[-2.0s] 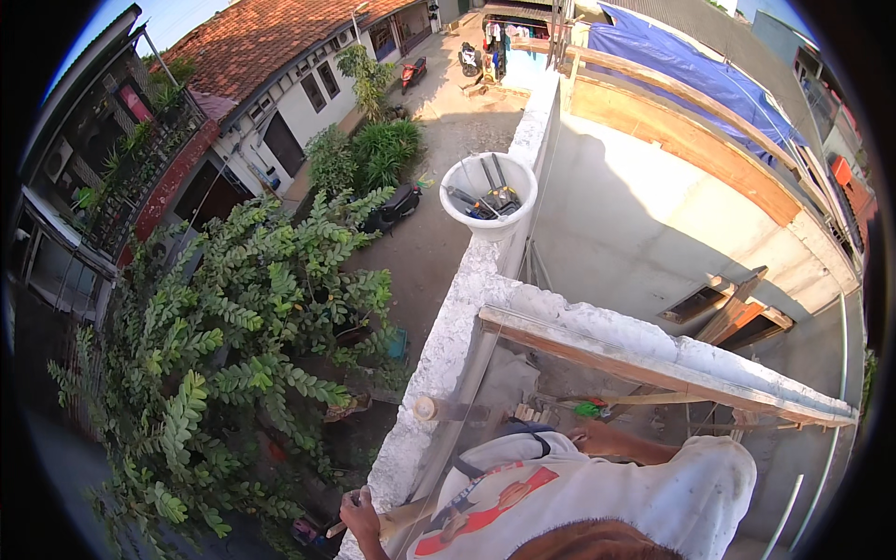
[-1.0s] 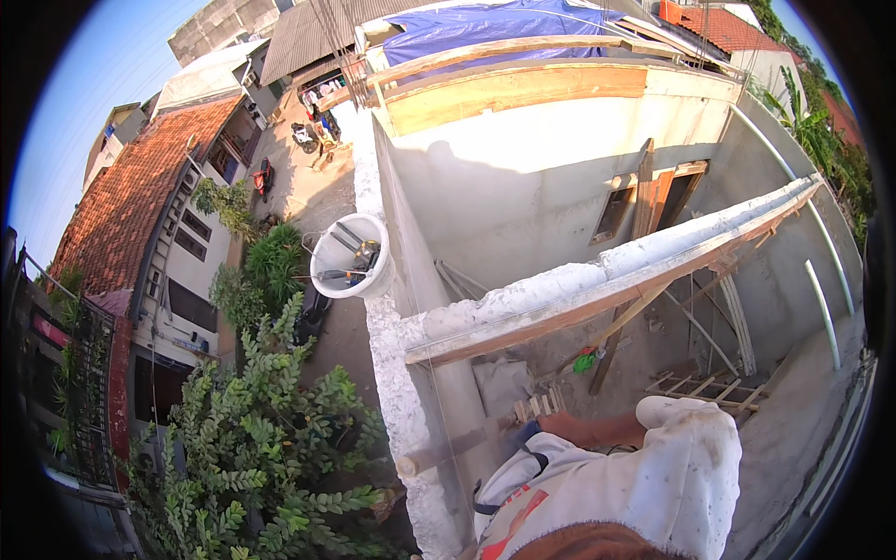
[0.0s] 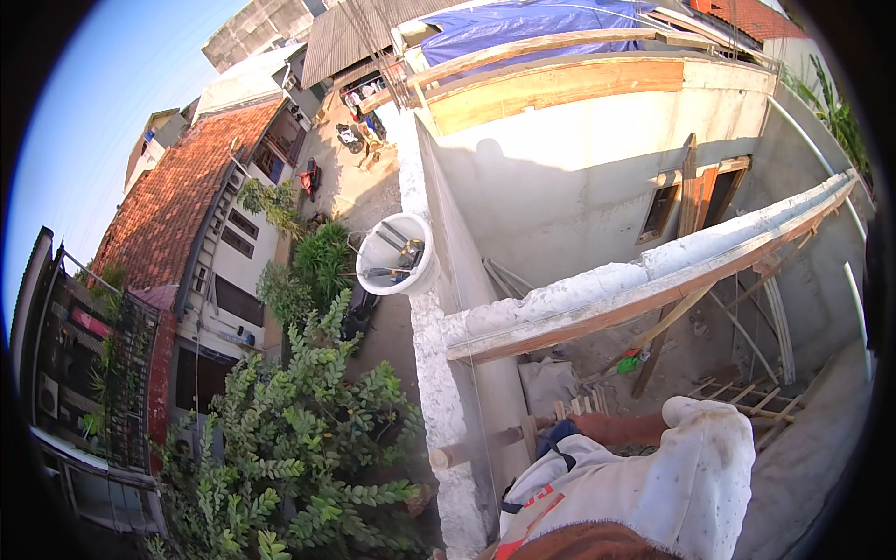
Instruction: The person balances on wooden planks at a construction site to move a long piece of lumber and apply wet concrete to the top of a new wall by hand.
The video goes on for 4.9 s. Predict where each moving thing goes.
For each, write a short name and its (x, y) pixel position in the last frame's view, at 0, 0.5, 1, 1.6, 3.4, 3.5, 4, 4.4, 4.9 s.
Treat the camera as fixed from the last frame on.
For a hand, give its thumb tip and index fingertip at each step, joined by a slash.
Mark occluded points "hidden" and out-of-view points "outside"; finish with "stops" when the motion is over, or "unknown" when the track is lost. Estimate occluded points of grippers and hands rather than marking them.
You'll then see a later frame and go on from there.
bunch of metal nails: hidden hidden hidden outside (439, 554) (436, 555) outside outside hidden
right hand: (574, 439)/(571, 427) (574, 435)/(575, 425) (591, 449)/(581, 432) (586, 354)/(585, 342) (445, 472)/(448, 461) (445, 471)/(448, 461) stops

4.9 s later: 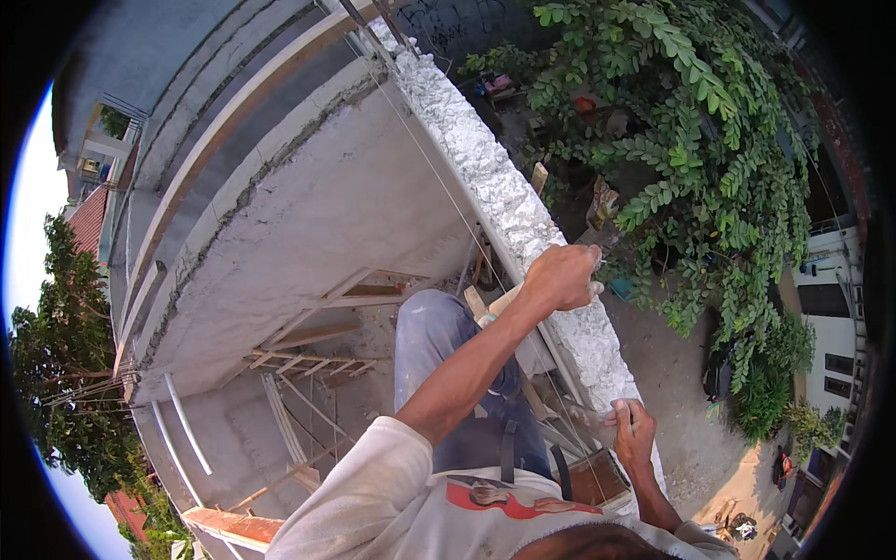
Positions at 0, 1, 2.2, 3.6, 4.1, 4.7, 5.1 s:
left hand: (595, 287)/(585, 264) (584, 309)/(579, 300) (479, 264)/(480, 277) (405, 436)/(427, 450) (248, 116)/(271, 134) outside outside
right hand: (620, 402)/(614, 408) (607, 428)/(608, 424) (687, 227)/(678, 237) outside outside outside outside

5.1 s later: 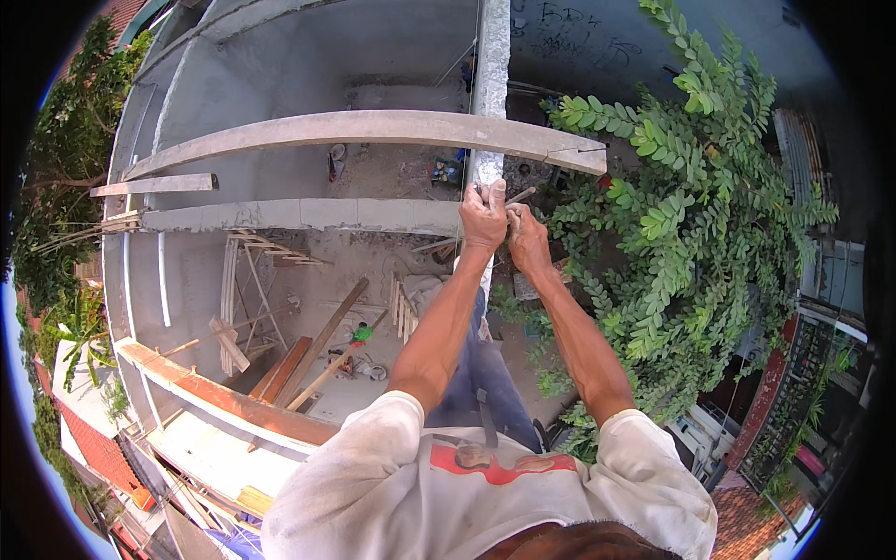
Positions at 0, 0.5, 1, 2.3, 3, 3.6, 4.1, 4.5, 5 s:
left hand: (502, 179)/(489, 198) (520, 203)/(506, 216) (533, 198)/(517, 209) (525, 267)/(514, 280) (522, 276)/(513, 291) (506, 255)/(505, 267) (529, 262)/(527, 272) (536, 261)/(535, 272) (541, 263)/(541, 271)
right hand: (511, 214)/(509, 208) (528, 239)/(524, 232) (556, 241)/(550, 229) (504, 175)/(498, 179) (573, 52)/(571, 54) (502, 7)/(499, 11) (427, 4)/(422, 8) (413, 2)/(411, 5) outside

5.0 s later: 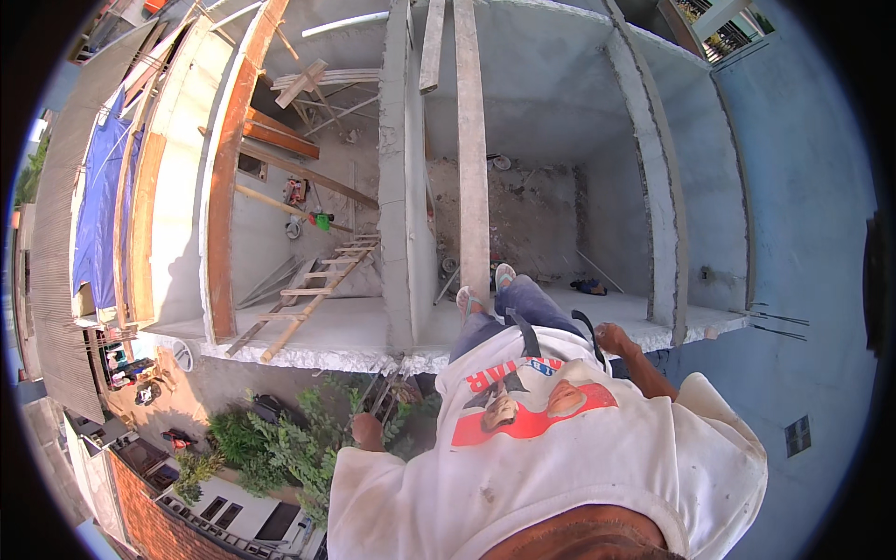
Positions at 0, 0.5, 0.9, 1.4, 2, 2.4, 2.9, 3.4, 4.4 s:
left hand: (369, 422)/(365, 421) (371, 422)/(368, 421) (372, 426)/(370, 427) (379, 387)/(373, 389) (401, 290)/(409, 306) (403, 243)/(407, 250) (406, 246)/(411, 253) (407, 238)/(409, 243) (413, 138)/(417, 144)
right hand: (595, 335)/(593, 332) (585, 297)/(582, 294) (579, 268)/(578, 266) (573, 275)/(572, 274) (571, 285)/(570, 289) (575, 255)/(574, 259) (593, 224)/(590, 225) (579, 173)/(576, 174) (598, 124)/(596, 130)

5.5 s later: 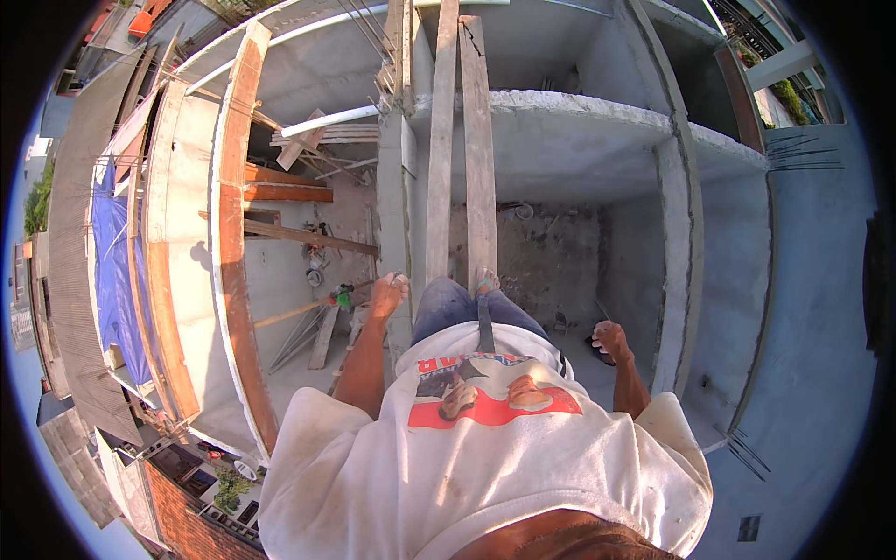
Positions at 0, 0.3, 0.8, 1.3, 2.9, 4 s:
left hand: (399, 277)/(405, 283) (415, 318)/(418, 323) (434, 221)/(441, 224) (409, 182)/(417, 186) (471, 52)/(482, 79) (413, 71)/(413, 74)
right hand: (598, 330)/(594, 327) (615, 304)/(612, 302) unknown

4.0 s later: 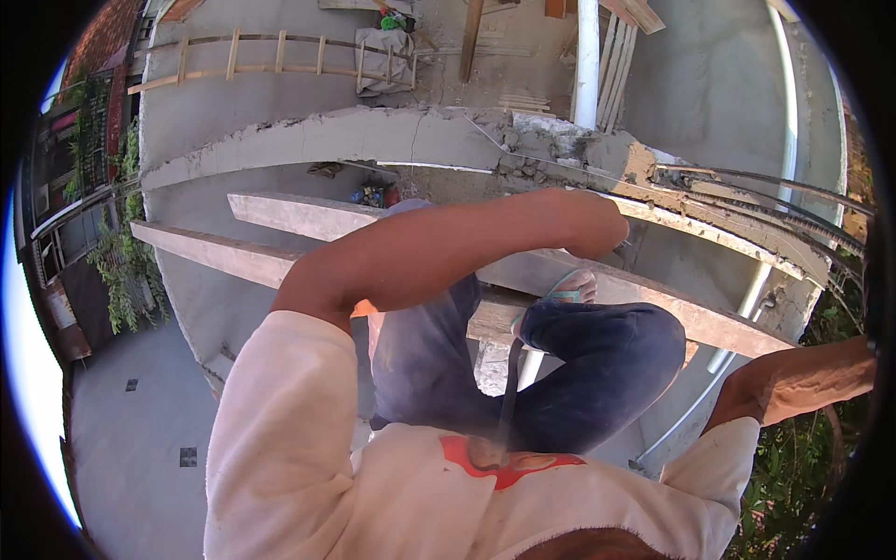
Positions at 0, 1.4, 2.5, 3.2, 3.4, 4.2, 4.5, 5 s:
thin white string: (539, 158) (539, 158) (523, 173) (639, 144) (620, 186) (699, 211) (634, 209) (641, 167)
bunch of metal nails: hidden (575, 61) (580, 108) (485, 50) (514, 50) (511, 70) (527, 77) (540, 95)
left hand: (594, 246)/(597, 235) (597, 81)/(569, 67) (595, 144)/(574, 103) (517, 67)/(485, 80) (543, 77)/(512, 84) (538, 87)/(516, 95) (553, 99)/(529, 101) (562, 120)/(538, 119)

